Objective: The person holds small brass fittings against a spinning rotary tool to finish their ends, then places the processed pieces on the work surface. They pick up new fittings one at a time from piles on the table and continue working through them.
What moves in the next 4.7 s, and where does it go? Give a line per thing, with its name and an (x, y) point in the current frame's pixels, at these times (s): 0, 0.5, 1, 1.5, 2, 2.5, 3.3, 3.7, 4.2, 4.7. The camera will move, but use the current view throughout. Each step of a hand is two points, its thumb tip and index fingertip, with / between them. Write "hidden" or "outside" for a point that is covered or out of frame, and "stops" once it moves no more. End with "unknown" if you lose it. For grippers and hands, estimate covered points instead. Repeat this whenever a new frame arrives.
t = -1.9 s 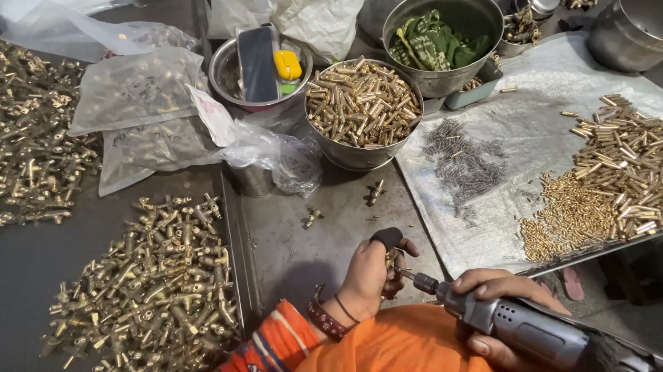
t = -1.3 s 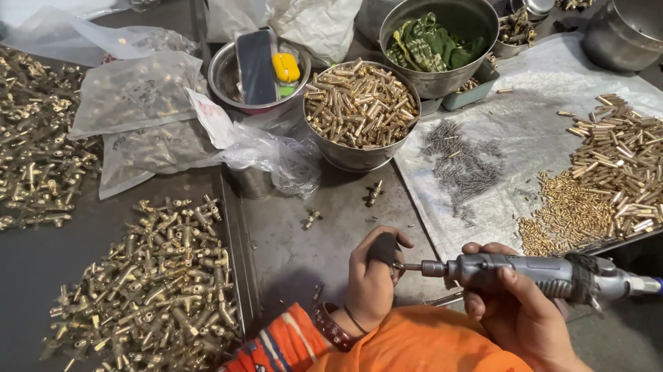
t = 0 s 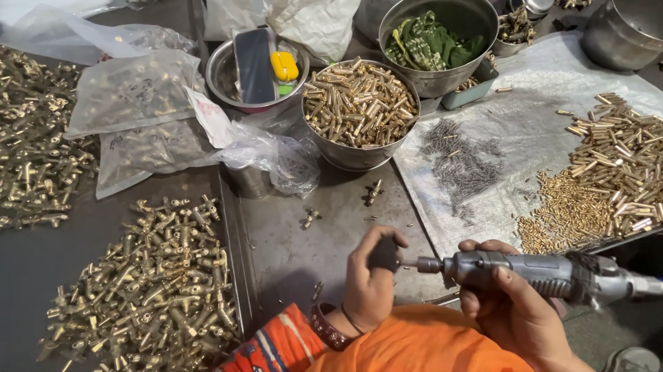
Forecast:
grey rotary tool: (528, 275) (538, 303) (536, 307) (543, 302) (537, 316) (542, 314) (534, 331) (536, 336) (509, 310) (492, 314)
brass valve fitting: (397, 263) (384, 257) (386, 259) (391, 262) (399, 264) (389, 258) (393, 264) (393, 267) hidden hidden
left hand: (388, 252)/(402, 245) (377, 226)/(398, 243) (378, 228)/(400, 239) (385, 241)/(400, 241) (395, 247)/(412, 255) (385, 225)/(406, 245) (388, 235)/(407, 248) (392, 240)/(411, 253) (233, 233)/(223, 228) (380, 197)/(372, 187)
right hand: (504, 273)/(487, 244) (483, 315)/(487, 269) (474, 317)/(481, 274) (480, 310)/(489, 266) (472, 323)/(472, 280) (486, 323)/(488, 280) (465, 338)/(476, 295) (465, 344)/(475, 301) (457, 309)/(463, 273) (470, 299)/(456, 281)

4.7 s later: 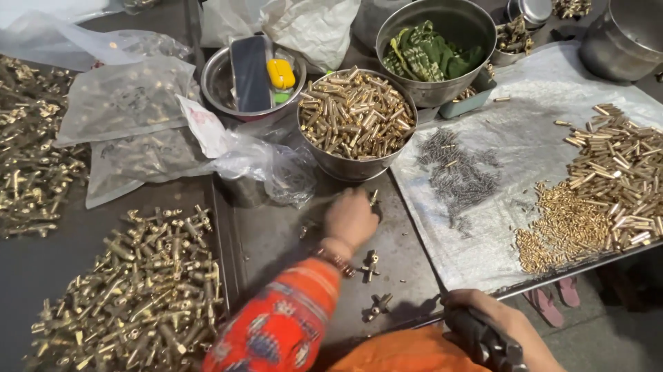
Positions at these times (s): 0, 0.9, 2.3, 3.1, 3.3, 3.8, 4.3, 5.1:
grey rotary tool: (483, 337) (543, 333) (651, 360) (612, 353) (626, 344) (625, 346) (621, 316) (630, 312)
brass valve fitting: (372, 200) (387, 275) hidden hidden hidden hidden hidden hidden
brass valve fitting: (369, 267) (369, 267) (369, 267) (362, 271) (409, 291) (440, 307) (446, 309) hidden
left hand: (371, 212)/(363, 201) (387, 241)/(399, 262) (318, 268)/(318, 266) (369, 276)/(372, 265) (408, 264)/(417, 274) (434, 280)/(457, 299) (430, 275)/(458, 287) (258, 305)/(245, 279)
right hand: (461, 321)/(447, 301) (483, 340)/(488, 295) outside/(579, 322) (543, 368)/(545, 321) (553, 363)/(554, 315) (559, 367)/(553, 322) (584, 339)/(555, 290) (581, 333)/(574, 285)

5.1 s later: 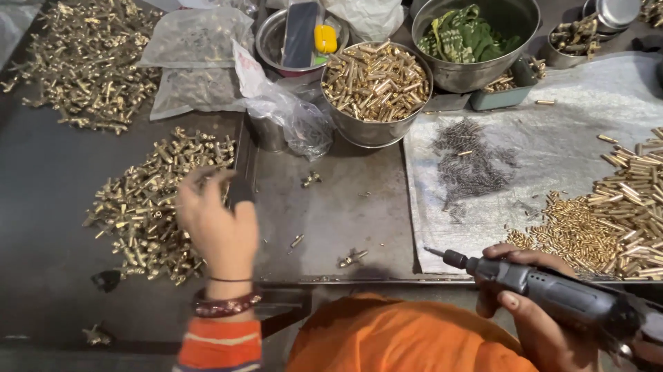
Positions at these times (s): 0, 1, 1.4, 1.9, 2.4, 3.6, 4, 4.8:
grey rotary tool: (559, 296) (542, 309) (545, 319) (551, 318) (551, 293) (471, 224) (236, 148) (120, 150)
brass valve fitting: (353, 257) (378, 244) (397, 260) (399, 263) (402, 270) hidden hidden hidden
left hand: (236, 199)/(229, 174) (372, 228)/(378, 233) (396, 237)/(408, 258) (397, 230)/(412, 253) (396, 238)/(412, 244) (427, 277)/(420, 231) (243, 184)/(235, 169) (309, 193)/(312, 185)
right hand: (508, 305)/(516, 262) (483, 317)/(488, 275) (483, 325)/(487, 282) (488, 327)/(489, 283) (507, 301)/(493, 260) (463, 226)/(447, 237) (434, 226)/(434, 217) (374, 207)/(369, 194)

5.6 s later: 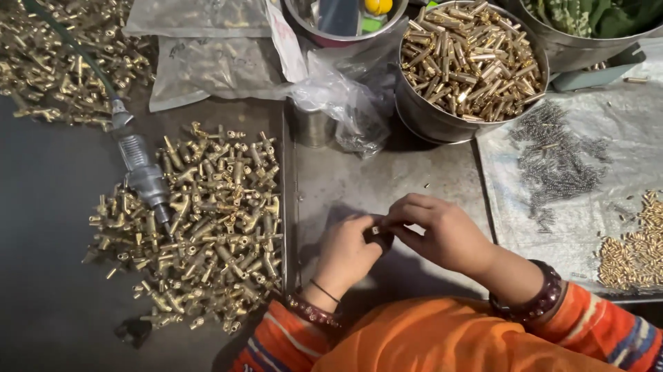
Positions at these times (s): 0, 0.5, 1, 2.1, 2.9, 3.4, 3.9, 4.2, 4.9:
brass valve fitting: (375, 229) (360, 203) (379, 216) (404, 235) (376, 235) (428, 233) (424, 243) (427, 241) (434, 238)
left hand: (384, 236)/(382, 221) (364, 221)/(376, 193) (381, 226)/(393, 210) (414, 247)/(418, 239) (375, 210)/(388, 236) (425, 205)/(436, 235) (417, 216)/(432, 245) (419, 207)/(432, 238) (426, 206)/(439, 231)
right hand: (394, 232)/(387, 223) (391, 253)/(377, 241) (404, 242)/(398, 225) (424, 225)/(420, 217) (613, 370)/(579, 358) (474, 268)/(467, 259) (472, 243)/(470, 232) (447, 250)/(447, 237) (448, 246)/(450, 234)

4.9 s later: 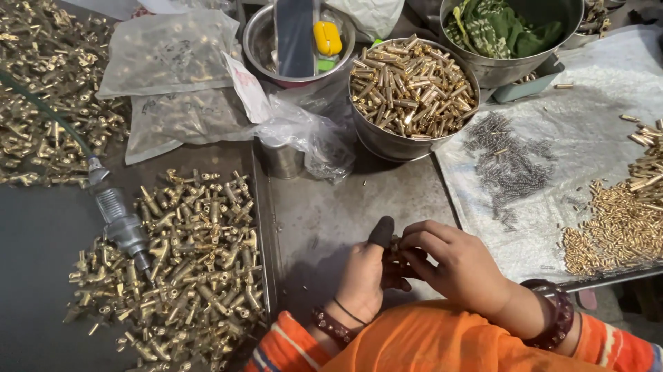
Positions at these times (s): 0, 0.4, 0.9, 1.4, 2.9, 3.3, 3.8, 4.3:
grey rotary tool: (120, 222) (120, 222) (120, 222) (120, 222) (184, 134) (485, 255) (566, 289) (550, 330)
brass valve fitting: (395, 250) (395, 263) (390, 268) (389, 267) (366, 259) (366, 259) (377, 240) (383, 263)
left hand: (383, 222)/(400, 243) (392, 232)/(407, 254) (390, 237)/(403, 259) (388, 236)/(403, 258) (207, 173)/(176, 103) (376, 205)/(364, 185) (387, 236)/(386, 231) (379, 230)/(394, 255)
right hand: (406, 256)/(405, 244) (408, 267)/(406, 257) (404, 271)/(401, 262) (402, 267)/(398, 261) (427, 264)/(421, 246) (475, 266)/(458, 232) (505, 303)/(502, 251) (482, 337)/(485, 289)

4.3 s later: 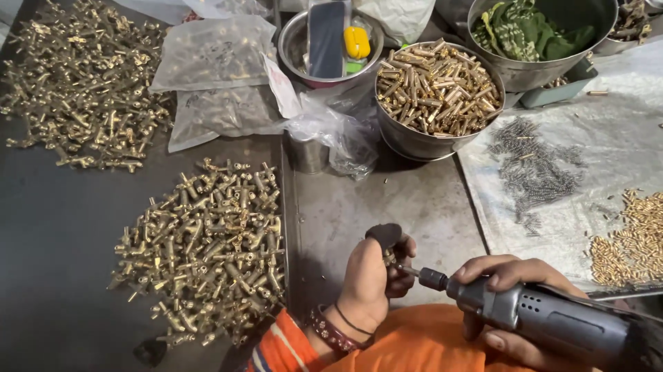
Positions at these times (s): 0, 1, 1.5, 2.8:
grey rotary tool: (549, 320) (502, 351) (559, 270) (133, 261)
left hand: (391, 229)/(405, 254) (396, 237)/(414, 255) (270, 231)/(291, 230) (131, 278)/(112, 259)
right hand: (488, 335)/(492, 287) (490, 368)/(450, 338) (514, 301)/(511, 252) outside/(603, 364)

